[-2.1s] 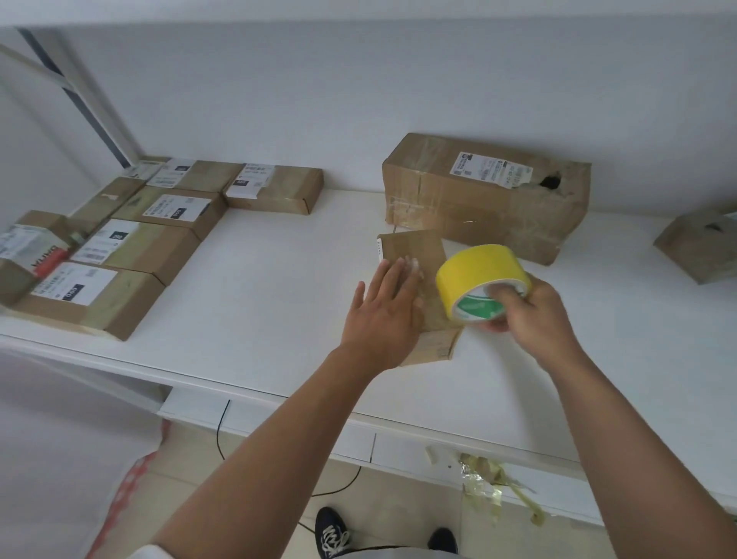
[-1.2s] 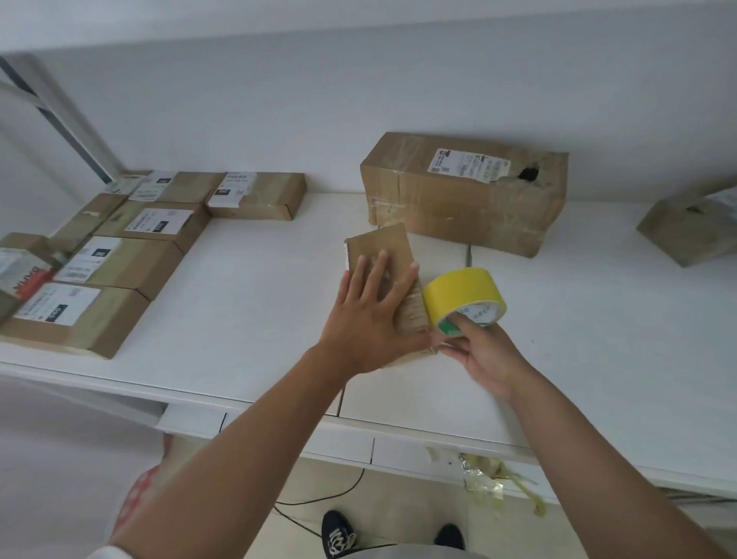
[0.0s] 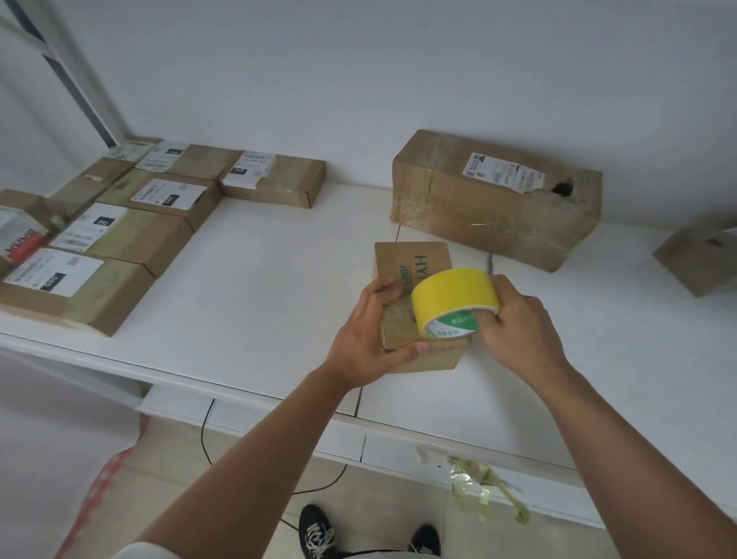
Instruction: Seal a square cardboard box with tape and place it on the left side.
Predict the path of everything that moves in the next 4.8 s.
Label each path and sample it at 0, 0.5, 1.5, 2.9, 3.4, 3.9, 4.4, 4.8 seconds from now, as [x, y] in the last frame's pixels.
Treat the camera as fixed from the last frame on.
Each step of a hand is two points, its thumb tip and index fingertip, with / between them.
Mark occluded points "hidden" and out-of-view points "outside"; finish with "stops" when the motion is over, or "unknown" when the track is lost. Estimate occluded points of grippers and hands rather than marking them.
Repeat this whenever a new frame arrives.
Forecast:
yellow tape roll: [455, 303] [442, 298] [461, 294] [501, 318] [516, 321] [601, 347] [595, 356] [595, 356]
left hand: [422, 344]/[397, 290] [395, 309]/[399, 295] [407, 318]/[391, 301] [443, 291]/[439, 261] [461, 277]/[443, 248] [465, 282]/[440, 246] [463, 281]/[442, 245] [462, 282]/[446, 244]
right hand: [477, 299]/[481, 288] [455, 299]/[459, 290] [468, 302]/[467, 285] [488, 325]/[498, 320] [518, 332]/[526, 315] [570, 343]/[554, 302] [494, 288]/[485, 273] [488, 254]/[482, 262]

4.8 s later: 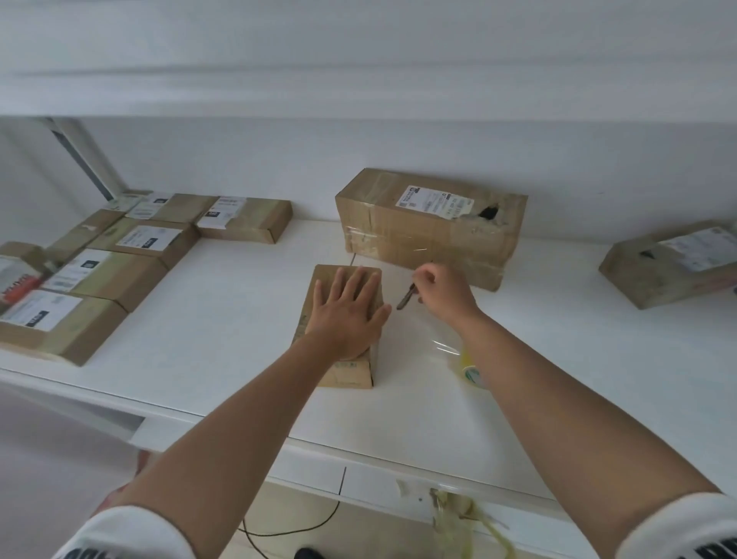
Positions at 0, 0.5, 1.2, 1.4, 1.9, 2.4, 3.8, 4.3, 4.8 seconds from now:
slim metal utility knife: [410, 294] [457, 257] [443, 268] [459, 272] [443, 278] [418, 297] [415, 302] [417, 301] [426, 291]
left hand: [386, 303]/[375, 269] [375, 298]/[371, 276] [369, 297]/[373, 268] [371, 298]/[371, 269] [369, 298]/[363, 269] stops
right hand: [417, 276]/[413, 284] [440, 254]/[436, 261] [444, 257]/[437, 267] [456, 263]/[448, 271] [448, 269]/[446, 274] [408, 293]/[403, 306] [401, 298]/[399, 308] [402, 294]/[399, 303] [412, 285]/[407, 292]

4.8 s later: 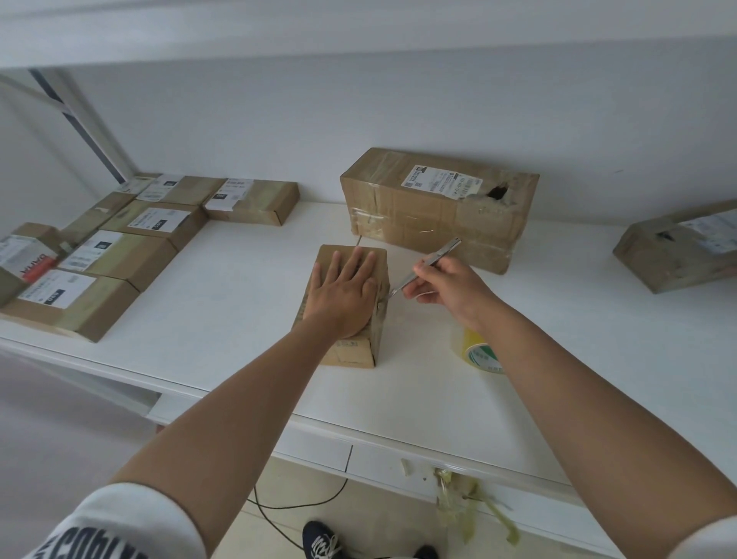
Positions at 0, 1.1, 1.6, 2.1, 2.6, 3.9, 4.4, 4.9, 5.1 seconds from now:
slim metal utility knife: [424, 267] [433, 286] stops
left hand: [368, 277]/[371, 249] [369, 277]/[370, 249] [365, 275]/[368, 248] [368, 277]/[366, 252] [369, 278]/[368, 251] [386, 302]/[374, 260] [339, 310]/[339, 299] [330, 318]/[335, 303] [314, 298]/[327, 293]
right hand: [415, 265]/[411, 273] [394, 280]/[409, 302] [416, 303]/[418, 309] [402, 336]/[419, 330] [393, 333]/[421, 327] [400, 286]/[403, 299] [353, 304]/[361, 298] [351, 313]/[346, 311] [372, 319]/[361, 311]

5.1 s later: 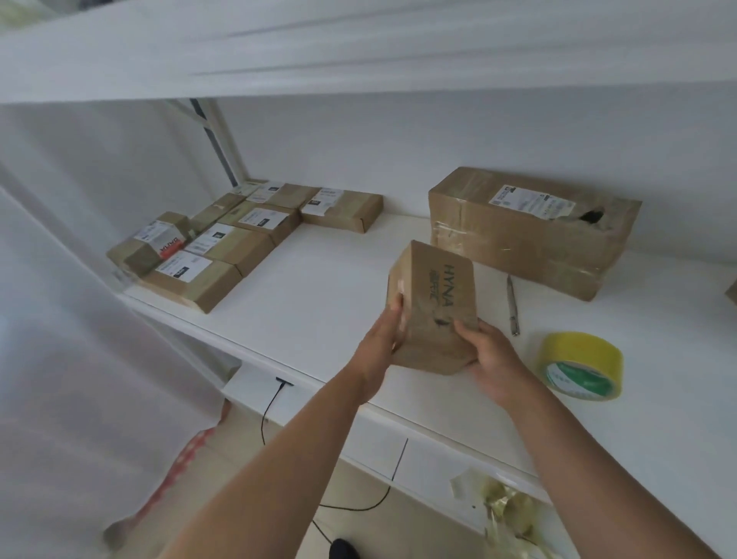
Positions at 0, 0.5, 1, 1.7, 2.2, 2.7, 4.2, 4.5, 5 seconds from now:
small cardboard box with HYNA print: [432, 308] [338, 282] [222, 281] [226, 270] [250, 270] [275, 269] [309, 224] stops
left hand: [406, 295]/[413, 293] [329, 301]/[325, 281] [169, 275]/[221, 283] [208, 274]/[229, 266] [238, 278]/[237, 275] [250, 287]/[265, 293] [258, 290]/[262, 293] [318, 297]/[327, 292] [521, 304]/[528, 297]
right hand: [452, 324]/[440, 316] [360, 300]/[368, 297] [231, 297]/[228, 297] [236, 278]/[236, 278] [255, 273]/[302, 263] [285, 265]/[311, 256] [316, 271]/[332, 244] [381, 300]/[391, 283] [615, 312]/[615, 309]

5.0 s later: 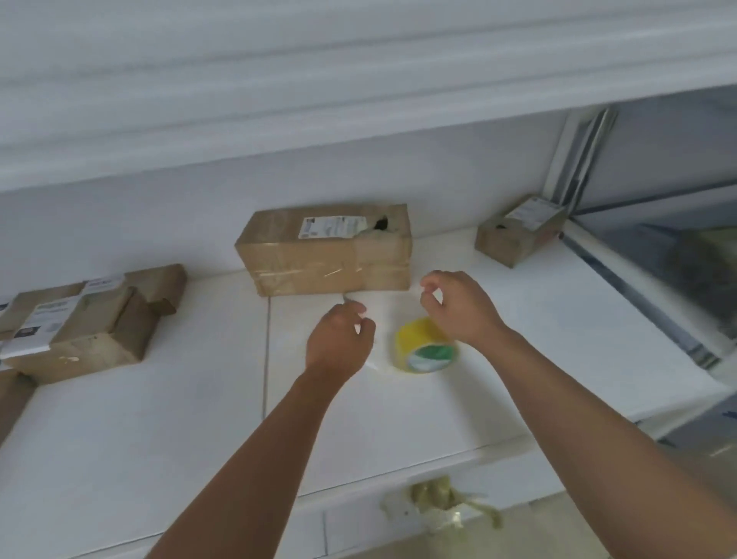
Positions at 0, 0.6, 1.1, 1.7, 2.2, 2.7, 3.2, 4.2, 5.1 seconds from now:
small torn cardboard box with white and blue label: [522, 228] [520, 222] [506, 255] [466, 259] [284, 370] [270, 408] [270, 414] [286, 386] [280, 366]
left hand: [362, 319]/[364, 309] [442, 287]/[436, 281] [459, 291]/[452, 283] [448, 267]/[411, 266] [202, 382]/[220, 373] [207, 426]/[204, 426] [196, 428]/[204, 425] [273, 418]/[256, 406] [336, 355]/[349, 349]
right hand: [427, 294]/[425, 291] [504, 260]/[504, 232] [519, 285]/[505, 266] [507, 282]/[513, 255] [329, 344]/[326, 324] [304, 376]/[309, 371] [308, 376]/[336, 356] [303, 367]/[310, 356] [400, 354]/[411, 350]

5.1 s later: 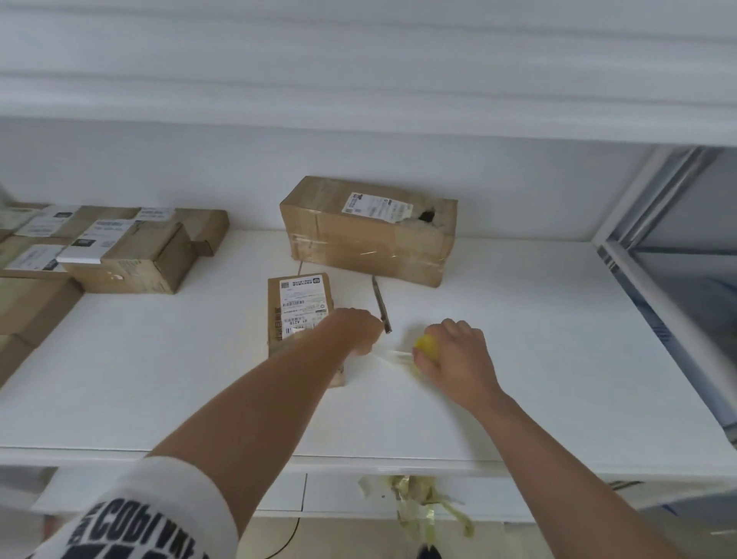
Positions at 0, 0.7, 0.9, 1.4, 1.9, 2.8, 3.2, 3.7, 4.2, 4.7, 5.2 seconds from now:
yellow tape roll: [433, 352] [431, 356] [431, 353] [457, 321] [410, 325] [380, 324] [376, 315] [375, 331] [374, 335] [371, 340] [368, 338]
left hand: [356, 334]/[369, 332] [365, 344]/[372, 351] [355, 346]/[361, 356] [361, 341]/[382, 332] [308, 377]/[344, 340] [284, 359]/[291, 352] [274, 358]/[282, 348] [272, 371]/[280, 355] [265, 368]/[278, 347] [271, 353]/[280, 341] [269, 349]/[281, 341]
right hand: [419, 350]/[430, 349] [411, 369]/[415, 356] [412, 363]/[415, 352] [443, 322]/[448, 312] [395, 325]/[398, 311] [363, 312]/[368, 308] [359, 302]/[364, 298] [357, 319]/[363, 314] [357, 325]/[364, 318] [353, 334]/[365, 324] [351, 333]/[361, 323]

